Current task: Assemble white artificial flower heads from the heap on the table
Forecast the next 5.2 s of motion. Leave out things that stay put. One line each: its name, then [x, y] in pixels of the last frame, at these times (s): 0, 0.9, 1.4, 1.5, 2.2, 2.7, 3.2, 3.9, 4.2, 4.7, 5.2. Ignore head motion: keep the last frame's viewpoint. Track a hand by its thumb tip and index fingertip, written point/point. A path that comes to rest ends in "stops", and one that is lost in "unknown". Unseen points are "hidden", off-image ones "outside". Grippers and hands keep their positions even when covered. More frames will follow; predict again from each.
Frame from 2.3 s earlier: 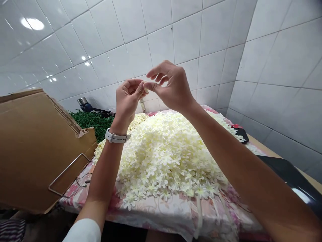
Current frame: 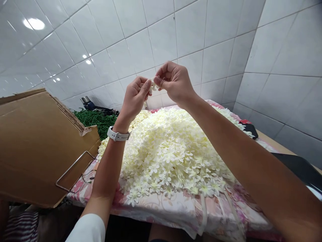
small stack of white flower petals: [153, 86] [151, 87] [149, 88] [149, 87] [149, 87] [142, 86] [137, 86] [149, 84] [150, 84] [150, 82] [140, 85]
left hand: [153, 78]/[151, 87] [154, 82]/[151, 88] [154, 83]/[150, 85] [154, 83]/[150, 85] [150, 82]/[148, 87] [152, 86]/[149, 82] [148, 76]/[143, 86] [152, 81]/[146, 89] [151, 83]/[148, 89] [148, 81]/[147, 84] [144, 87]/[147, 84]
right hand: [147, 77]/[159, 79] [144, 80]/[156, 79] [146, 88]/[156, 81] [149, 85]/[157, 80] [146, 85]/[156, 81] [145, 88]/[152, 91] [151, 87]/[156, 87] [149, 85]/[155, 85] [148, 83]/[156, 81] [154, 82]/[159, 78] [151, 78]/[155, 82]

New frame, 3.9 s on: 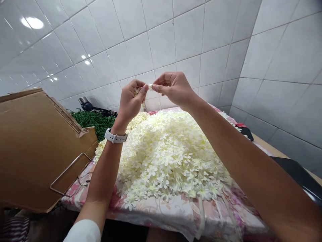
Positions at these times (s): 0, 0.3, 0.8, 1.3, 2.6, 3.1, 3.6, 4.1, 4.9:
small stack of white flower petals: [148, 87] [150, 87] [149, 84] [139, 88] [144, 83] [144, 76] [141, 78] [144, 81] [142, 83]
left hand: [151, 84]/[145, 91] [150, 86]/[147, 92] [147, 84]/[146, 87] [143, 90]/[146, 87] [142, 87]/[140, 88] [143, 75]/[141, 77] [137, 90]/[142, 87] [142, 73]/[141, 85] [140, 77]/[140, 86]
right hand: [148, 87]/[154, 88] [147, 86]/[155, 85] [153, 85]/[158, 81] [150, 81]/[154, 85] [141, 87]/[147, 88] [137, 80]/[146, 82] [139, 84]/[147, 94] [139, 79]/[149, 82] [139, 77]/[149, 78]

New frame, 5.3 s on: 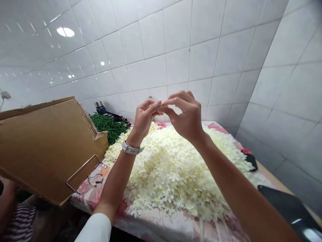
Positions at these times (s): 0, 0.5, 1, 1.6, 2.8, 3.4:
small stack of white flower petals: [161, 106] hidden hidden hidden [183, 204] outside
left hand: [161, 100]/[159, 107] [161, 97]/[159, 110] [158, 96]/[155, 110] [163, 97]/[159, 111] [169, 195]/[168, 207] outside
right hand: [162, 104]/[162, 109] [165, 103]/[164, 113] [160, 104]/[160, 114] [166, 105]/[166, 115] [191, 203]/[189, 210] outside

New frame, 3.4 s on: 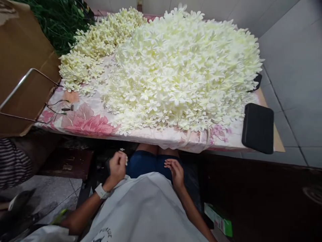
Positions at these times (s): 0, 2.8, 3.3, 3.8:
small stack of white flower petals: [124, 155] hidden hidden [147, 158]

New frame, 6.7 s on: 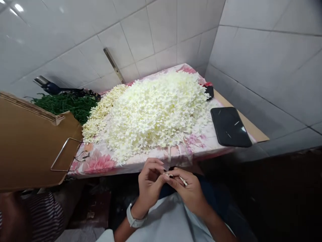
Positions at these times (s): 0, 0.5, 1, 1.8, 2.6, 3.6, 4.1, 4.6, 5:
small stack of white flower petals: [168, 174] [183, 186] [181, 181] [177, 181] [147, 177] [154, 174] [156, 179] [95, 146] [128, 166]
left hand: [168, 173]/[164, 170] [182, 185]/[175, 175] [172, 175]/[177, 177] [171, 178]/[171, 172] [149, 173]/[145, 173] [140, 173]/[144, 172] [156, 185]/[155, 181] [98, 148]/[90, 145] [131, 153]/[133, 148]
right hand: [166, 177]/[165, 177] [183, 191]/[181, 193] [178, 183]/[178, 184] [175, 186]/[180, 188] [152, 126]/[151, 118] [149, 182]/[155, 181] [150, 190]/[158, 188] [162, 127]/[161, 128] [165, 147]/[152, 127]

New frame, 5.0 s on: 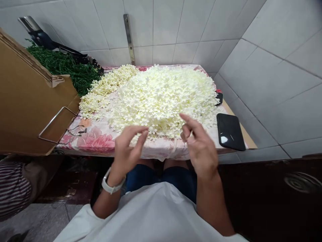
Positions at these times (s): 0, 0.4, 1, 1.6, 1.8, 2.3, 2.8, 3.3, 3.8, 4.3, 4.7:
small stack of white flower petals: [148, 146] [167, 167] [163, 168] [167, 169] [169, 173] [170, 178] [170, 181] [168, 182] [172, 174] [162, 166] [170, 164]
left hand: [147, 136]/[149, 131] [165, 173]/[168, 166] [164, 165]/[165, 170] [167, 168]/[168, 166] [168, 170]/[169, 170] [172, 176]/[173, 178] [170, 179]/[170, 181] [169, 179]/[168, 182] [173, 179]/[171, 171] [156, 164]/[156, 164] [167, 166]/[165, 162]
right hand: [189, 135]/[181, 113] [164, 168]/[174, 148] [165, 171]/[166, 170] [166, 175]/[168, 171] [170, 177]/[172, 178] [170, 180]/[175, 189] [171, 188]/[174, 186] [168, 185]/[171, 187] [173, 173]/[175, 181] [185, 165]/[184, 167] [184, 163]/[179, 159]

